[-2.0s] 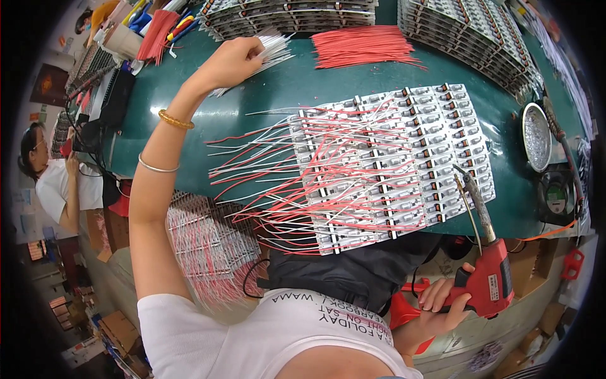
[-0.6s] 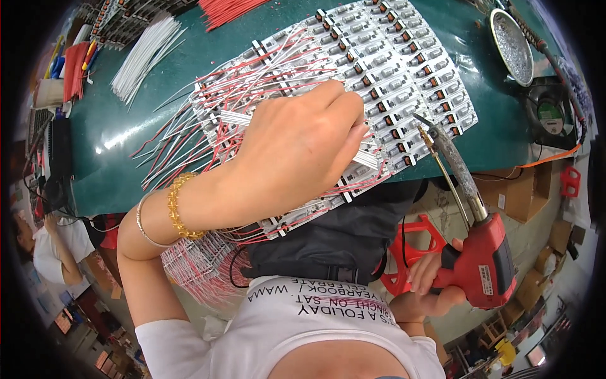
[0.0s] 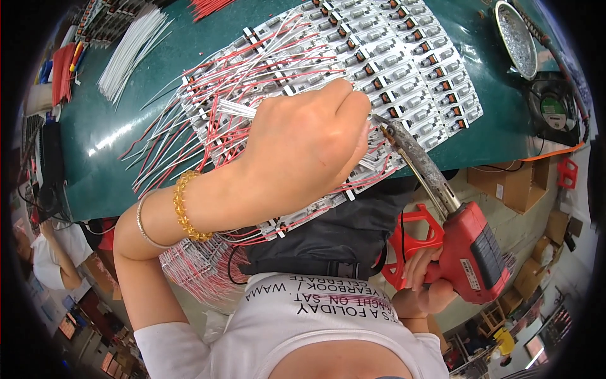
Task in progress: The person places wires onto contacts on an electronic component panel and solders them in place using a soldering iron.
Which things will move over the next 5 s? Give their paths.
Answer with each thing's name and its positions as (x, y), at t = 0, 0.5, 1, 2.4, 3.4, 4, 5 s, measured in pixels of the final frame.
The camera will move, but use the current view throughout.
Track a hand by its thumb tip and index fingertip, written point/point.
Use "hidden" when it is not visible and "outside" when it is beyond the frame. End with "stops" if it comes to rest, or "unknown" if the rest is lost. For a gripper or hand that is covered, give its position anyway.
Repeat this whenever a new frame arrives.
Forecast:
red soldering gun: (482, 232) (478, 230) (469, 238) (481, 242) (474, 249) (482, 247) (466, 258)
small bunch of white wires: (294, 131) (297, 129) (294, 139) (291, 149) (306, 163) (300, 156) (315, 169)
left hand: (351, 125)/(347, 126) (351, 131)/(350, 126) (356, 134)/(352, 133) (344, 141)/(343, 138) (359, 151)/(360, 153) (354, 151)/(355, 149) (371, 162)/(370, 161)

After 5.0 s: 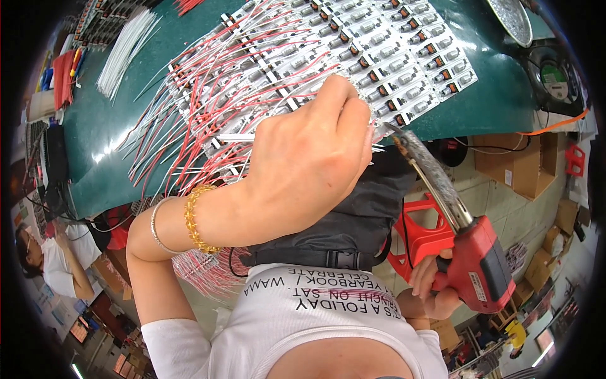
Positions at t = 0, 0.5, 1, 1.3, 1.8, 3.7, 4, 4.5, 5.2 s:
red soldering gun: (473, 240) (496, 228) (501, 210) (503, 203) (522, 181) (464, 55) (457, 62) (459, 68) (463, 81)
white circuit board panel: (325, 78) (325, 78) (325, 78) (325, 78) (321, 76) (279, 104) stops
small bunch of white wires: (298, 142) (308, 142) (293, 133) (290, 131) (310, 56) (251, 24) (253, 28) stops
left hand: (358, 132)/(355, 129) (360, 143)/(361, 137) (320, 146)/(347, 131) (318, 146)/(339, 131) (354, 54)/(368, 42) (297, 2)/(281, 9) (299, 4)/(282, 9) (300, 7)/(282, 9) (299, 9)/(282, 10)
right hand: (450, 301)/(444, 243) (472, 295)/(461, 224) (477, 281)/(462, 208) (480, 274)/(464, 201) (500, 250)/(483, 179) (470, 147)/(438, 94) (468, 154)/(430, 113) (463, 159)/(435, 111) (460, 168)/(441, 118)

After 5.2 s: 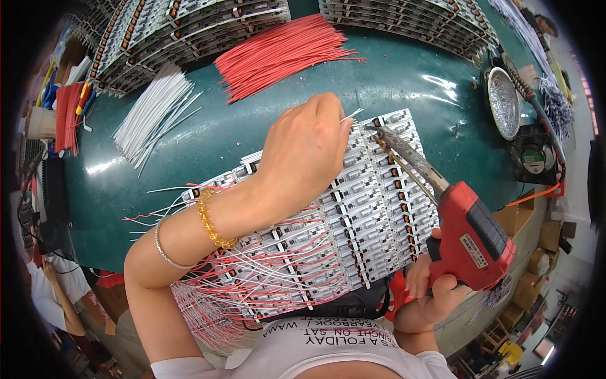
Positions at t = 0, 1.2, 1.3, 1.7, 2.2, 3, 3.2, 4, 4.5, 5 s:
red soldering gun: (462, 208) (462, 221) (459, 221) (458, 221) (458, 233) (475, 245) (470, 252) (459, 253) (471, 257) (454, 256)
small bunch of white wires: (303, 137) (305, 146) (305, 145) (305, 143) (306, 154) (320, 141) (325, 153) (313, 159) (331, 167) (319, 171)
left hand: (345, 126)/(330, 124) (347, 136)/(334, 138) unknown
right hand: (453, 277)/(441, 225) (445, 292)/(434, 237) (444, 293)/(434, 234) (444, 292)/(434, 234) (446, 301)/(431, 247) (456, 309)/(443, 248) (450, 316)/(439, 255) (437, 313)/(431, 254) (447, 317)/(437, 258) (437, 318)/(430, 267)

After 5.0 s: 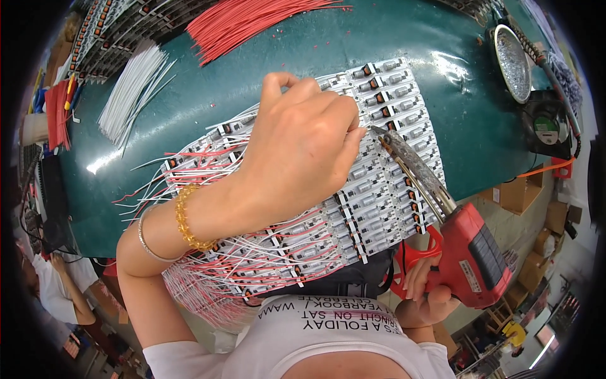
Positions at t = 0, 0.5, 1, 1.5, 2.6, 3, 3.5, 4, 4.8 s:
red soldering gun: (464, 228) (471, 232) (472, 241) (468, 241) (468, 255) (456, 254) (482, 258) (495, 238) (495, 226)
small bunch of white wires: (303, 128) (307, 129) (314, 143) (315, 144) (326, 155) (326, 159) hidden hidden hidden
left hand: (354, 131)/(343, 135) (355, 129)/(344, 134) (359, 144)/(349, 142) (358, 146)/(347, 145) (365, 161)/(361, 158) (362, 156)/(355, 157) (365, 155)/(355, 158) (180, 91)/(180, 71) (134, 71)/(139, 66)
right hand: (444, 301)/(437, 240) (447, 303)/(441, 235) (455, 308)/(442, 243) (448, 309)/(439, 244) (449, 320)/(439, 248) (437, 316)/(429, 258) (455, 317)/(448, 251) (476, 280)/(470, 237) (472, 263)/(470, 228)

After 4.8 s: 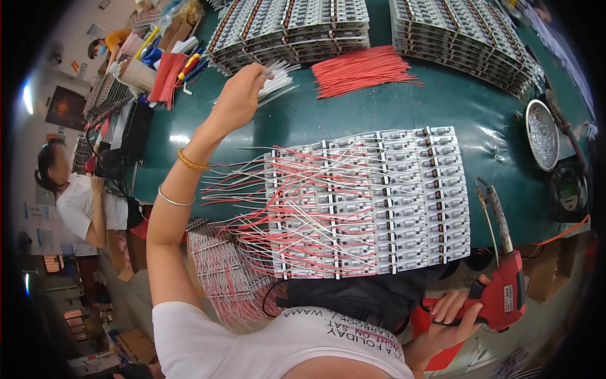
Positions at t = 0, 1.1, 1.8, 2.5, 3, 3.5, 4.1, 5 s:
red soldering gun: (508, 272) (509, 282) (482, 305) (468, 308) (474, 307) (467, 310) (467, 316) hidden
small bunch of white wires: (254, 87) (267, 100) (376, 192) (375, 198) (374, 198) (374, 200) (375, 201) (373, 213)
left hand: (265, 79)/(267, 77) (282, 101)/(279, 101) (413, 202)/(409, 198) (411, 208)/(408, 203) (411, 207)/(410, 205) (414, 215)/(412, 212) (414, 215)/(410, 214) (409, 222)/(409, 222)
right hand: (482, 303)/(486, 273) (484, 309)/(489, 281) (449, 351)/(458, 297) (435, 353)/(443, 307) (444, 352)/(450, 302) (441, 358)/(451, 304) (441, 359)/(451, 306) unknown

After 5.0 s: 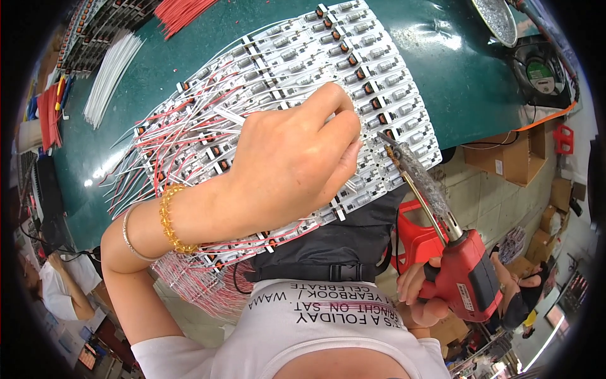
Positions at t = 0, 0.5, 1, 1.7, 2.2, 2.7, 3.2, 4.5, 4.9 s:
red soldering gun: hidden hidden (462, 252) (472, 253) (464, 260) (458, 260) (412, 256) (459, 257) (463, 257)
small bunch of white wires: (284, 147) (285, 146) (286, 146) (274, 158) (290, 158) (291, 159) (276, 183) (295, 160) (299, 161)
left hand: (342, 141)/(340, 141) (343, 143)/(339, 144) (345, 142)/(341, 140) (327, 180)/(322, 168) (354, 152)/(351, 151) (353, 154)/(349, 155) (341, 152)/(340, 153) (354, 155)/(348, 156) (357, 155)/(352, 156)

